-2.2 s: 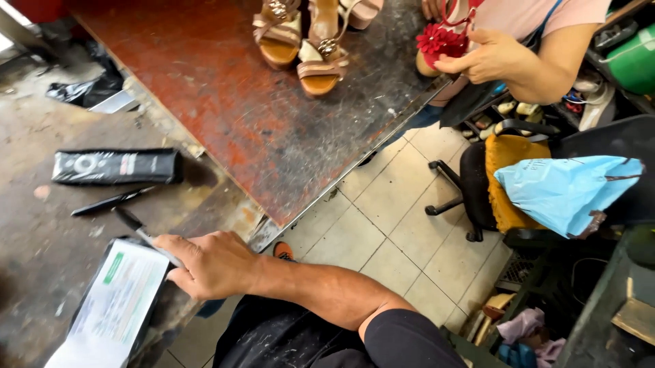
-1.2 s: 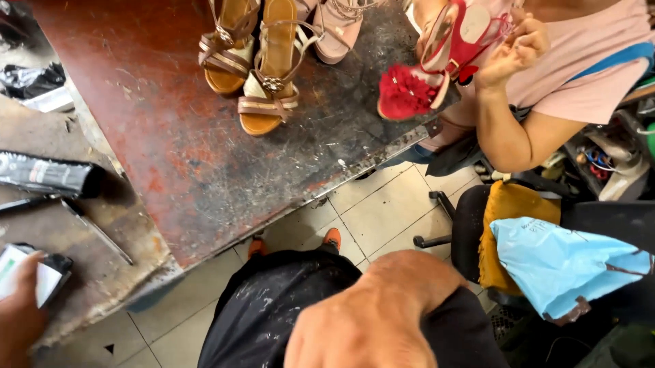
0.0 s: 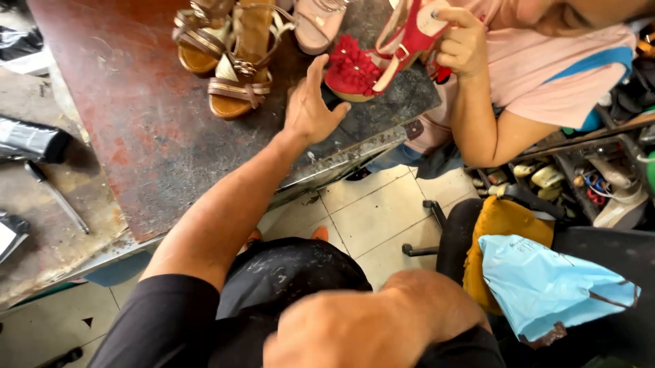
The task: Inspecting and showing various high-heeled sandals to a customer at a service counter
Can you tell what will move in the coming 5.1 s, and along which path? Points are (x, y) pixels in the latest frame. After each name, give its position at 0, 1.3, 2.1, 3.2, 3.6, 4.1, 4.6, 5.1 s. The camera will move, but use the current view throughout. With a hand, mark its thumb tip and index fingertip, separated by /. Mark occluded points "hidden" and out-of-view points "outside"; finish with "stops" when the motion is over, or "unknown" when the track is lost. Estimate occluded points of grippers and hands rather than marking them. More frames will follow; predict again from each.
red high-heeled sandal with flowers: (384, 53) (387, 60) (351, 92) (327, 112) (347, 108) (341, 108) stops
left hand: (346, 106)/(325, 56) (359, 108)/(346, 43) (305, 83)/(331, 95) (288, 116)/(309, 107) (314, 154)/(311, 97) (311, 152)/(284, 86) (314, 147)/(287, 90) (314, 146)/(291, 92)
right hand: (311, 320)/(317, 323) (312, 210)/(301, 185) (355, 176)/(373, 151) (423, 124)/(421, 93) (393, 116)/(410, 96) (375, 115)/(394, 95) (366, 120)/(389, 92) (360, 121)/(387, 87)

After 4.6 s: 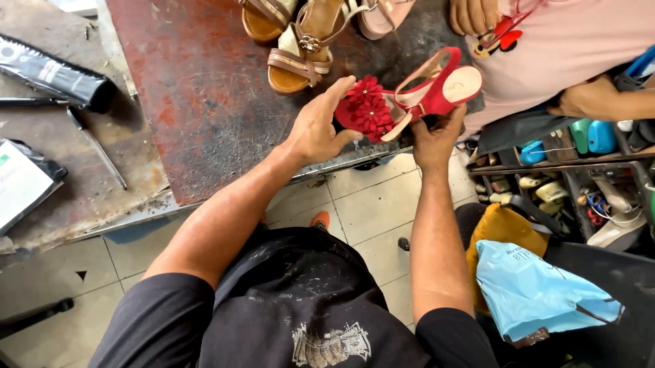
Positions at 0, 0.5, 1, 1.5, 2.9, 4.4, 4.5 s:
left hand: (364, 137)/(350, 76) (366, 137)/(356, 79) (366, 136)/(353, 83) (363, 135)/(343, 97) (326, 155)/(327, 109) (329, 143)/(324, 113) (330, 143)/(330, 109)
right hand: (413, 116)/(444, 92) (407, 116)/(443, 86) (413, 105)/(444, 84) (415, 104)/(443, 82) (402, 100)/(435, 84) (413, 112)/(454, 94) (414, 111)/(455, 94)

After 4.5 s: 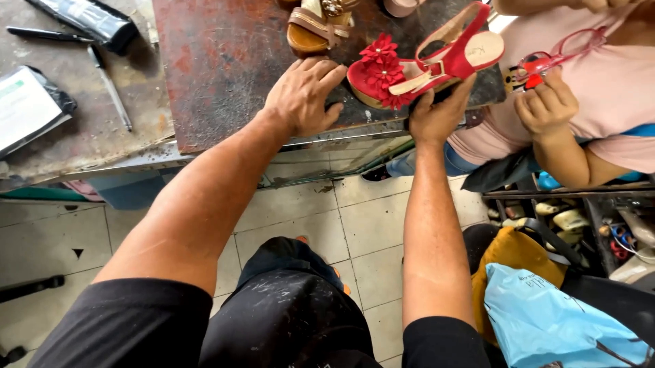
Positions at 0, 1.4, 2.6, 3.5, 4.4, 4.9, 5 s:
red high-heeled sandal with flowers: (424, 68) (424, 64) (412, 60) stops
left hand: (341, 107)/(344, 70) (340, 106)/(344, 69) (343, 84)/(338, 58) (340, 91)/(332, 65) (343, 97)/(340, 66) (343, 96)/(343, 59) (342, 95)/(343, 57)
right hand: (431, 87)/(475, 73) (433, 80)/(475, 63) (423, 83)/(461, 63) (462, 77)/(504, 59) (487, 102)/(476, 92) (400, 129)/(391, 136) (452, 106)/(446, 107)

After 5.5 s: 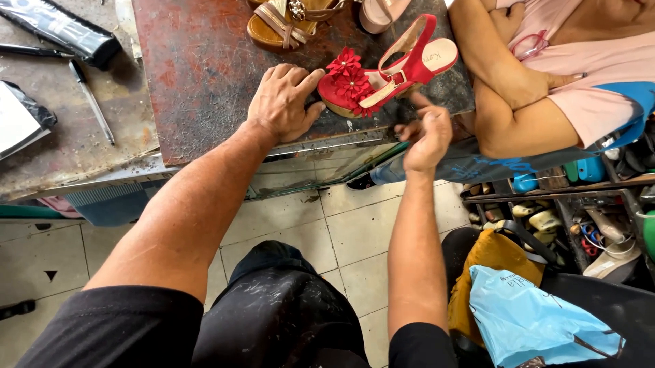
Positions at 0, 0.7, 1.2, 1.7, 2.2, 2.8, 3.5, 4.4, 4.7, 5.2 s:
red high-heeled sandal with flowers: (386, 76) (386, 76) (386, 76) (383, 76) (385, 69) (384, 65) (383, 74) (370, 62) (372, 72) (373, 60)
left hand: (323, 106)/(322, 72) (322, 106)/(321, 71) (321, 105)/(320, 72) (322, 107)/(322, 71) (322, 107)/(316, 76) (325, 104)/(315, 77) (323, 104)/(311, 83) (322, 87)/(312, 66) (323, 87)/(314, 67) (313, 70)/(310, 69)
right hand: (429, 116)/(421, 117) (345, 131)/(376, 110) (355, 99)/(407, 56) (364, 75)/(391, 73) (370, 66)/(379, 72) (340, 78)/(356, 65) (406, 113)/(417, 105) (401, 77)/(411, 69) (418, 76)/(416, 70) (428, 64)/(429, 47)

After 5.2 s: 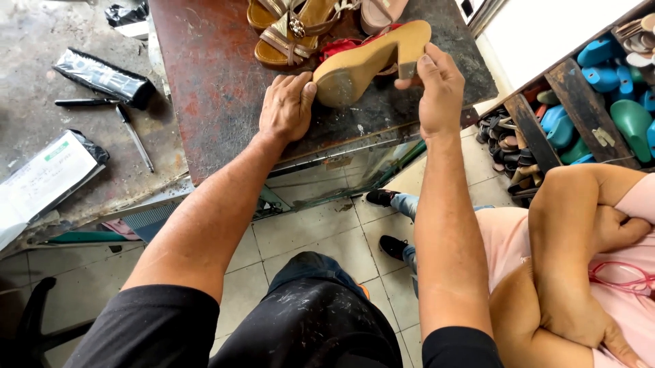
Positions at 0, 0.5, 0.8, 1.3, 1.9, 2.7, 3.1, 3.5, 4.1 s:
red high-heeled sandal with flowers: (370, 64) (372, 66) (377, 80) (377, 78) (374, 81) (377, 73) (373, 72) (367, 71) (367, 71)
left hand: (313, 83)/(313, 82) (319, 99)/(315, 78) (333, 124)/(323, 100) (330, 113)/(318, 85) (333, 117)/(316, 82) (339, 117)/(317, 86) stops
right hand: (425, 59)/(427, 41) (425, 75)/(425, 52) (426, 98)/(421, 69) (405, 100)/(413, 80) (401, 99)/(432, 71) (401, 98)/(435, 66) (398, 103)/(428, 65) (401, 102)/(424, 70) (400, 103)/(422, 72)

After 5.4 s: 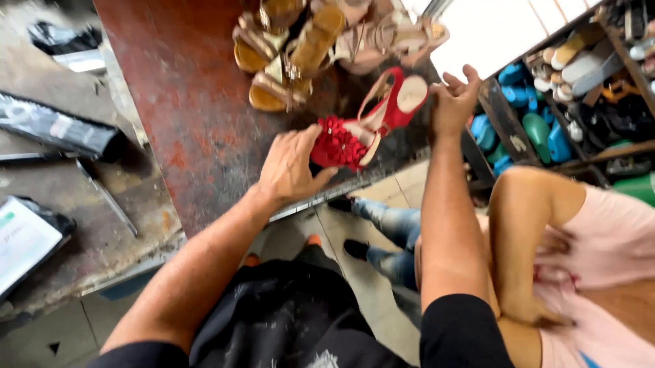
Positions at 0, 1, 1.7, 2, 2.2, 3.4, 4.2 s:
pale pink block-heel sandal: (389, 43) (452, 56) (444, 68) (447, 67) (426, 66) (380, 59) (380, 59)
right hand: (435, 87)/(464, 67) (488, 90)/(463, 94) (485, 105)/(462, 106) (482, 87)/(489, 86) (463, 71)/(474, 64) (448, 77)/(471, 44) (380, 128)/(398, 110)

